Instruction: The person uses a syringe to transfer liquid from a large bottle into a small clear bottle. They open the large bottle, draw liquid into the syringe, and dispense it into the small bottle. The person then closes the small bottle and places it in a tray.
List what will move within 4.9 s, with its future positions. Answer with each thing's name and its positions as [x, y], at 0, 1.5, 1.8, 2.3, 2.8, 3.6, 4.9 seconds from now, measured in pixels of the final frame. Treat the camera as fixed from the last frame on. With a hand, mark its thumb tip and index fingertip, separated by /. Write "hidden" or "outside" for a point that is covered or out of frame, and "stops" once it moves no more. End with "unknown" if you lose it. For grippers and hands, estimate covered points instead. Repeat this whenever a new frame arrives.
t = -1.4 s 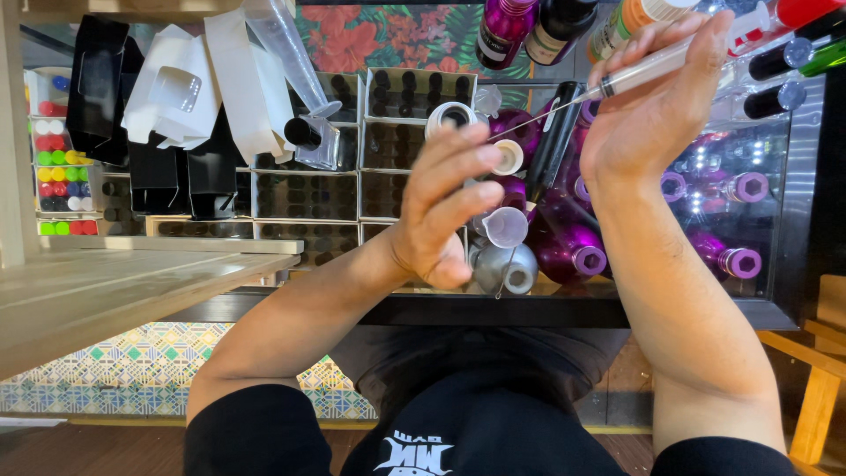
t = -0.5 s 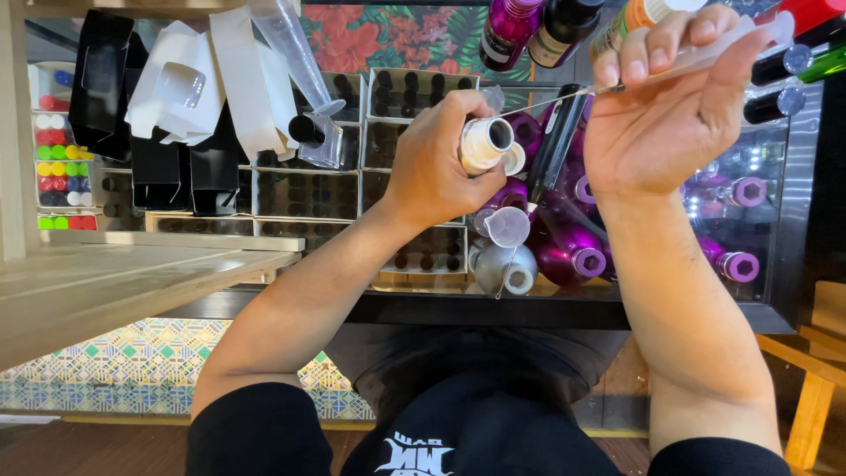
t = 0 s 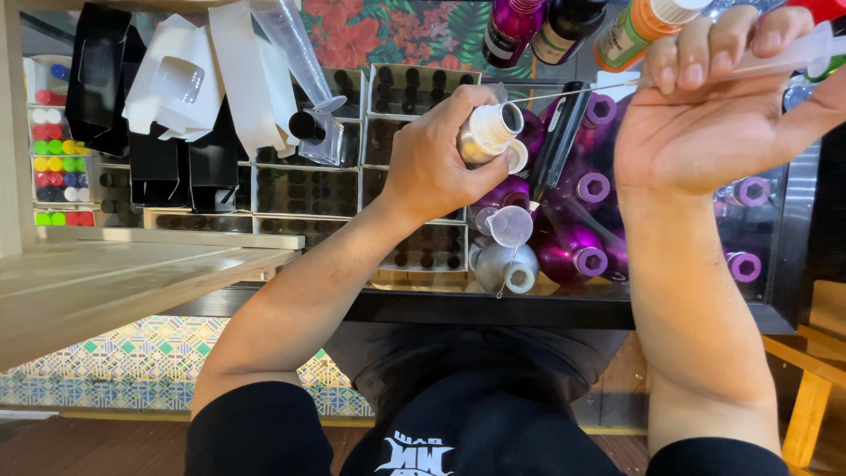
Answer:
clear syringe with long needle: [727, 69] [600, 94] [600, 98] [611, 93] [685, 81] [691, 81] [691, 87]
silver bottle with white neck: [488, 134] [496, 155] [496, 155] [489, 148] [472, 124] [455, 114] [455, 114]
small clear plastic measuring cup: [506, 226] [506, 226] [506, 226] [506, 226] [506, 226] [508, 228] [506, 190]
left hand: [509, 156]/[493, 112] [492, 128]/[486, 156] [492, 132]/[497, 152] [532, 175]/[501, 137] [505, 140]/[488, 100] [538, 289]/[516, 207] [508, 170]/[530, 195]
right hand: outside/[756, 60] [658, 54]/[586, 115] [672, 60]/[588, 116] [633, 77]/[600, 97] [771, 61]/[703, 59] [762, 52]/[695, 68] [739, 46]/[687, 96]

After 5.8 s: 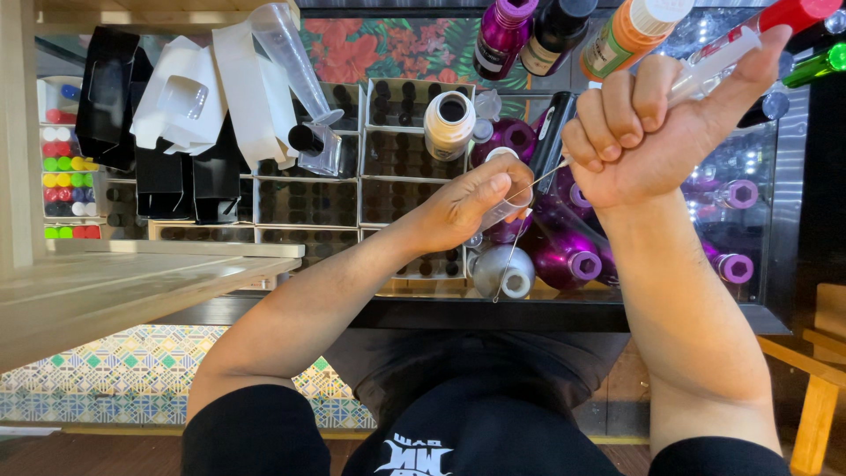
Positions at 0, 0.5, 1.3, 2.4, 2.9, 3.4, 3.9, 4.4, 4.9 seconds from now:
clear syringe with long needle: [654, 107] [655, 108] [652, 108] [691, 83] [655, 77] [548, 120] [541, 130] [534, 134] [527, 140]
small clear plastic measuring cup: [501, 202] [502, 204] [501, 204] [496, 209] [474, 210] [475, 211] [495, 214] stops
left hand: [507, 176]/[524, 203] [509, 179]/[523, 205] [510, 178]/[522, 206] [502, 211]/[522, 185] [494, 219]/[493, 207] [497, 217]/[494, 206] [522, 232]/[519, 206] [465, 253]/[486, 181] [385, 114]/[376, 54]
right hand: [780, 66]/[651, 126] [763, 66]/[653, 126] [743, 58]/[652, 126] [771, 48]/[710, 60] [683, 55]/[651, 68] [529, 113]/[549, 131] [519, 122]/[548, 74] [529, 106]/[540, 80] [528, 105]/[542, 91]

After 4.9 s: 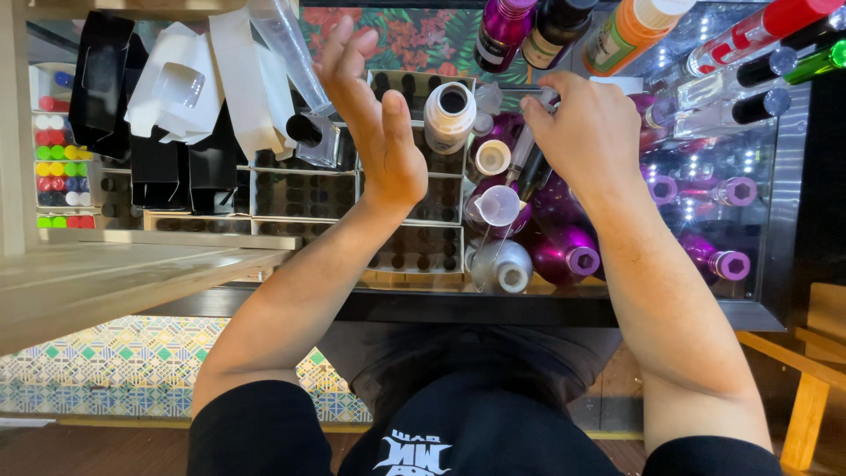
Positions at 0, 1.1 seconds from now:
left hand: [386, 102]/[377, 41] [388, 46]/[370, 11]

